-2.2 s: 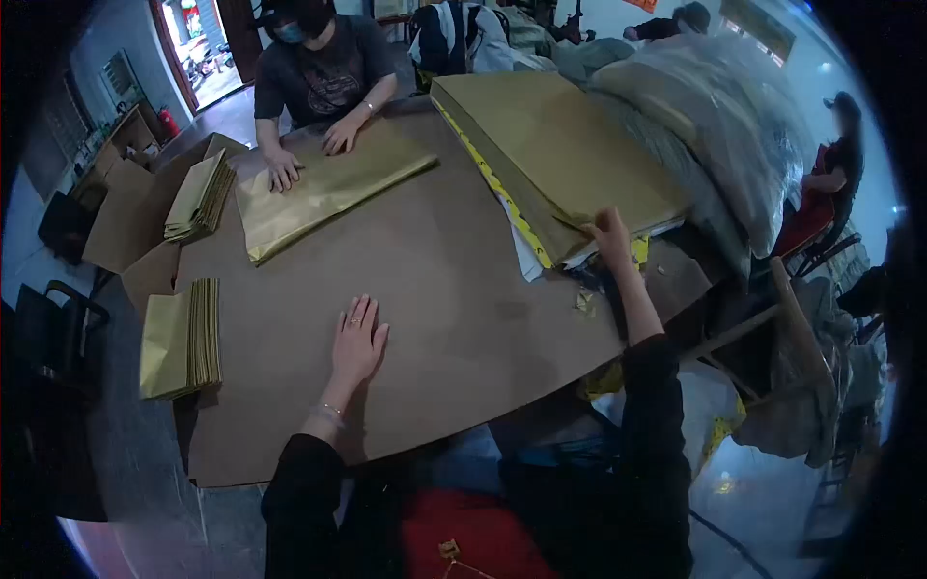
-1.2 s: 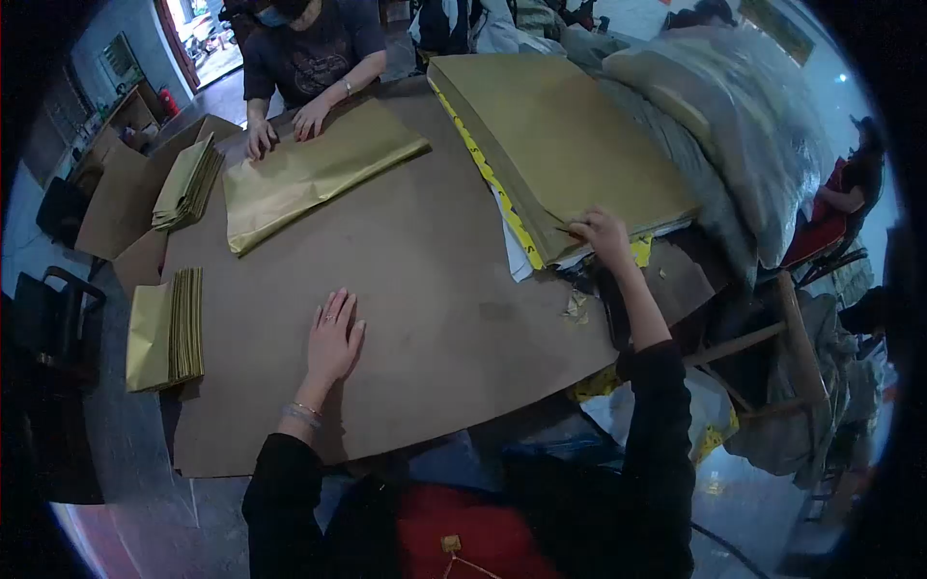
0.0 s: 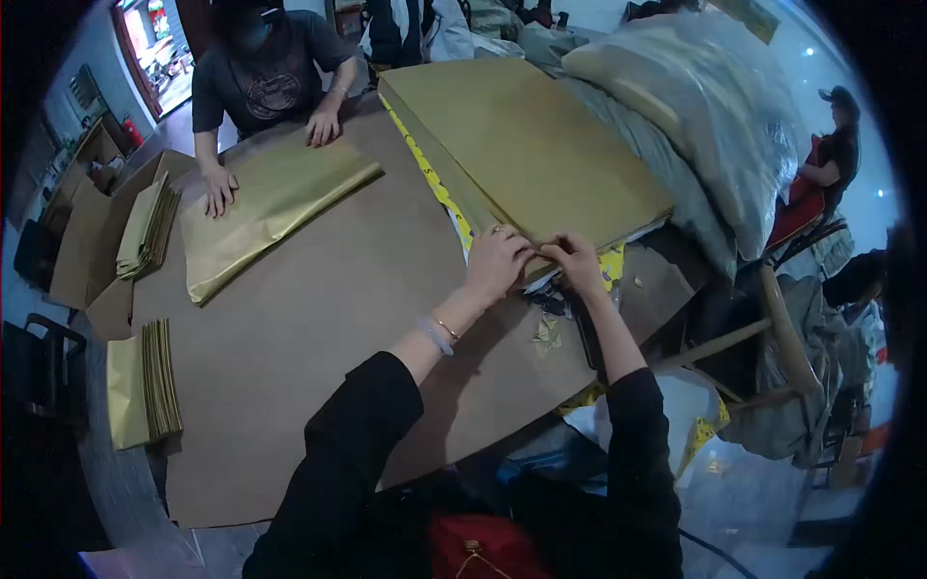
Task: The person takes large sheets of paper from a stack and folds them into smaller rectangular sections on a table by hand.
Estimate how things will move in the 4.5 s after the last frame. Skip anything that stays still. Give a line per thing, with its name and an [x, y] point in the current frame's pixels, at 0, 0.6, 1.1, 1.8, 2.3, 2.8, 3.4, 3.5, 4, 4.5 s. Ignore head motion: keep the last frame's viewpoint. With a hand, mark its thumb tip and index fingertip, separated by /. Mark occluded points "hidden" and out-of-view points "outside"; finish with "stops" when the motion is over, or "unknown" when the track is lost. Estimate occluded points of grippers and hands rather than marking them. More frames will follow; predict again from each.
large gold paper sheet: [532, 146] [530, 145] [529, 145] [529, 142] [508, 141] [401, 408] [331, 512] [315, 531] [298, 478] [250, 468]
left hand: [528, 253]/[524, 245] [527, 255]/[525, 247] [523, 244]/[522, 243] [538, 268]/[532, 258] [500, 253]/[469, 217] [299, 354]/[225, 321] [284, 503]/[289, 494] [267, 516]/[269, 509] [198, 537]/[210, 516] [158, 502]/[157, 488]
right hand: [544, 247]/[548, 243] [544, 255]/[545, 250] [545, 248]/[547, 248] [564, 232]/[564, 223] [548, 235]/[541, 215] [412, 555]/[386, 552] outside outside [511, 445]/[522, 408] [448, 495]/[434, 483]

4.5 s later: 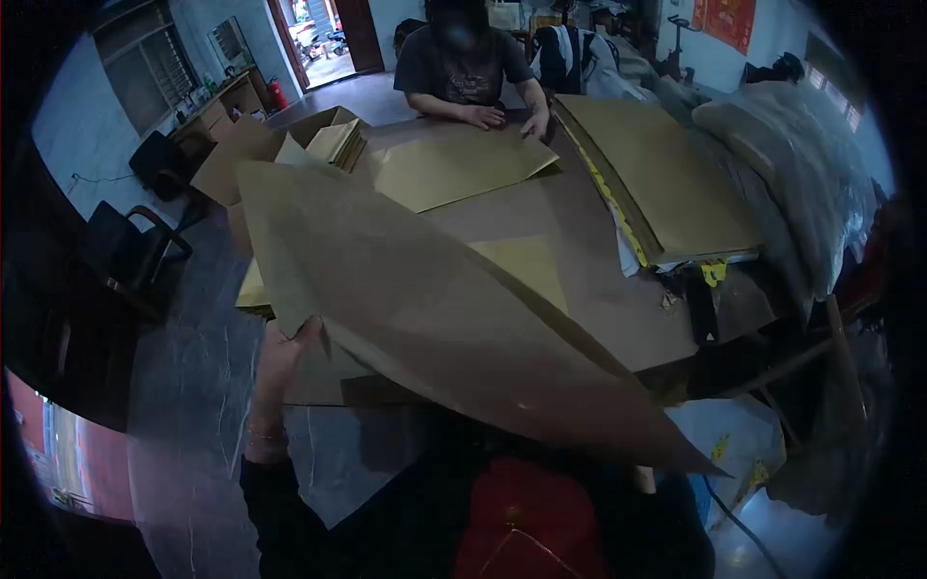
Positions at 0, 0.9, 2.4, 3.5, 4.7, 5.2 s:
large gold paper sheet: [442, 318] [484, 292] [474, 320] [480, 272] [476, 281] [470, 281]
left hand: [317, 325]/[320, 315] [371, 288]/[369, 294] [366, 375]/[373, 356] [366, 321]/[362, 330] [362, 352]/[352, 363] [363, 353]/[350, 367]
right hand: [583, 405]/[576, 389] [592, 270]/[592, 275] [614, 376]/[608, 363] [609, 293]/[611, 308] [599, 292]/[607, 299] [600, 294]/[608, 299]

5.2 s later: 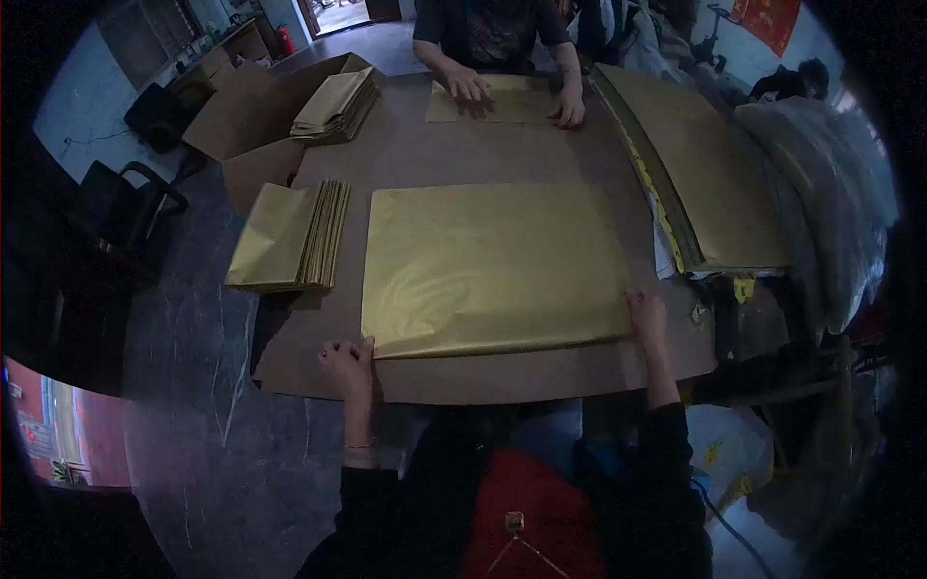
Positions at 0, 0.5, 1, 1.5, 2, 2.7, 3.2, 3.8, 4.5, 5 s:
large gold paper sheet: [495, 266] [494, 267] [491, 266] [491, 265] [494, 266] [489, 269] [490, 268] [498, 260] [488, 301] [481, 311]
left hand: [369, 341]/[354, 356] [369, 342]/[356, 358] [370, 342]/[355, 358] [369, 341]/[356, 353] [372, 342]/[361, 348] [372, 334]/[371, 341] [368, 333]/[363, 345] [380, 295]/[372, 292] [358, 383]/[356, 389] [364, 398]/[363, 409]
right hand: [630, 293]/[637, 299] [630, 293]/[637, 300] [630, 290]/[636, 297] [631, 290]/[636, 299] [629, 292]/[637, 299] [637, 292]/[639, 300] [637, 293]/[641, 299] [628, 295]/[630, 299] [619, 320]/[627, 325] [616, 324]/[630, 330]

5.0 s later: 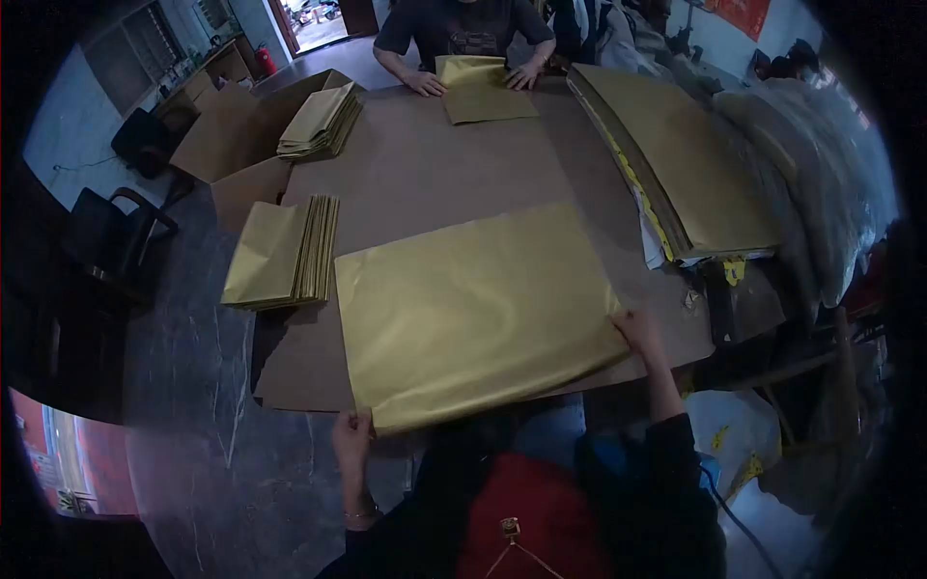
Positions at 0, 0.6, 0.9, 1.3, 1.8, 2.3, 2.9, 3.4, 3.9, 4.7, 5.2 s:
left hand: [366, 408]/[365, 419] [366, 412]/[365, 424] [368, 412]/[368, 426] [370, 415]/[371, 431] [375, 419]/[375, 434] [366, 380]/[361, 395] [368, 385]/[357, 400] [367, 384]/[353, 400] [370, 381]/[366, 359] [428, 382]/[417, 354] [440, 389]/[433, 354]
right hand: [610, 317]/[624, 322] [611, 319]/[622, 323] [612, 316]/[626, 323] [614, 318]/[628, 324] [614, 317]/[628, 316] [617, 316]/[628, 319] [616, 319]/[627, 323] [615, 318]/[628, 325] [615, 318]/[627, 324] [615, 320]/[627, 319] [591, 302]/[603, 286]

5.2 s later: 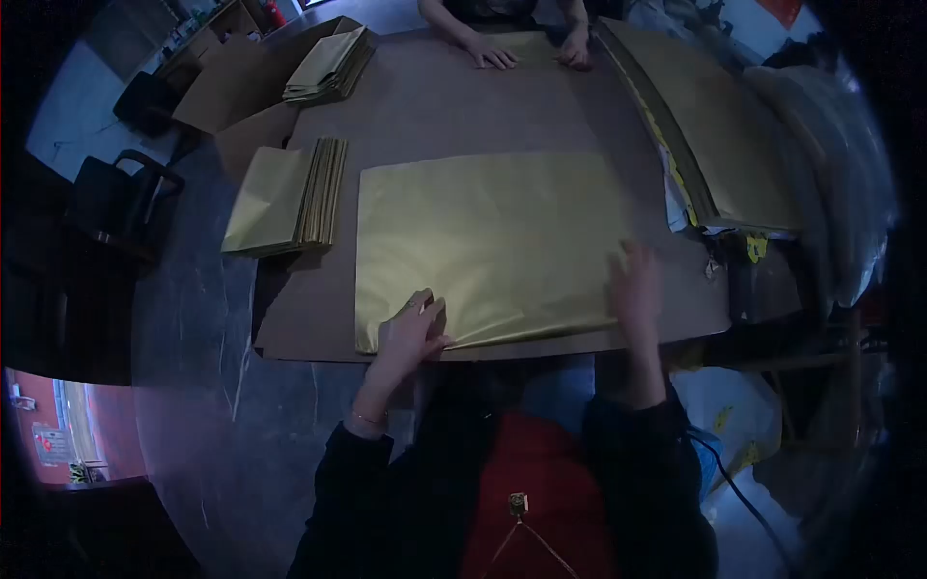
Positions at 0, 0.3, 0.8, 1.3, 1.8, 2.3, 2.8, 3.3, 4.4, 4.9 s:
large gold paper sheet: [492, 249] [511, 247] [516, 250] [498, 249] [476, 252] [487, 249] [502, 255] [517, 252] [493, 245] [481, 246]
left hand: [447, 341]/[441, 303] [436, 335]/[433, 302] [456, 348]/[437, 298] [450, 343]/[433, 304] [437, 340]/[404, 306] [397, 342]/[362, 315] [392, 345]/[361, 318] [361, 343]/[312, 334] [493, 368]/[492, 332] [494, 372]/[504, 340]
right hand: [612, 259]/[625, 243] [412, 320]/[422, 280] [547, 309]/[569, 274] [658, 298]/[671, 281] [518, 354]/[516, 319] [437, 382]/[429, 343] [527, 379]/[530, 341] [632, 351]/[646, 325] [662, 303]/[658, 313] [642, 298]/[636, 288]

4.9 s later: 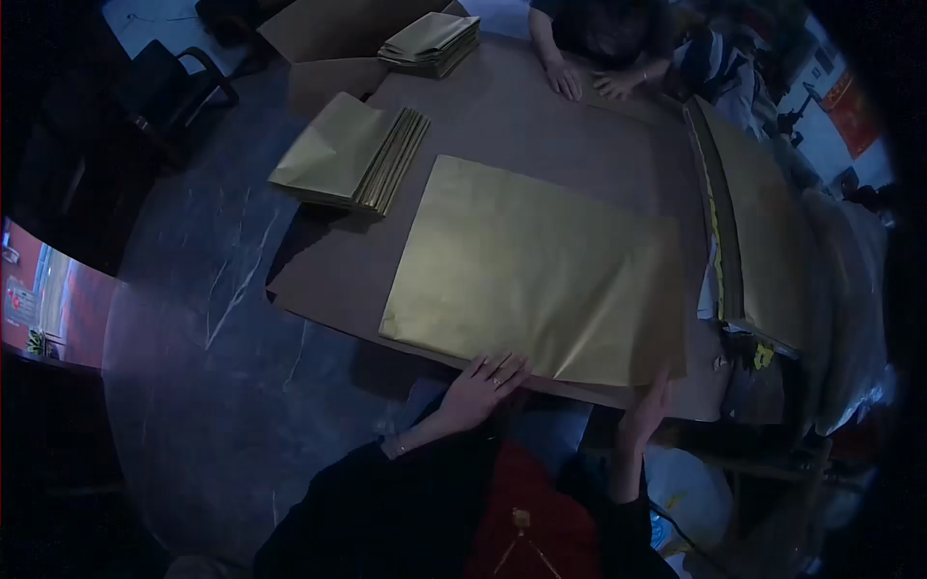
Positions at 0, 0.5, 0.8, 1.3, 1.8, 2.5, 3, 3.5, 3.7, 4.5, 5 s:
large gold paper sheet: [536, 272] [487, 242] [478, 258] [474, 261] [476, 260] [474, 260] [471, 261] [468, 262] [473, 260] [483, 259] [481, 258]
left hand: [505, 395]/[526, 368] [508, 403]/[523, 379] [513, 404]/[526, 379] [512, 399]/[527, 376] [514, 400]/[530, 379] [517, 402]/[529, 382] [517, 401]/[527, 375] [497, 423]/[510, 411] [457, 408]/[470, 394] [410, 335]/[404, 325] [411, 333]/[401, 323]
right hand: [664, 370]/[660, 359] [413, 315]/[409, 280] [419, 344]/[404, 312] [403, 343]/[392, 308] [402, 343]/[393, 308] [402, 342]/[390, 328] [401, 340]/[390, 327] [399, 343]/[389, 329] [403, 347]/[388, 329] [472, 327]/[468, 309] [513, 320]/[527, 291]

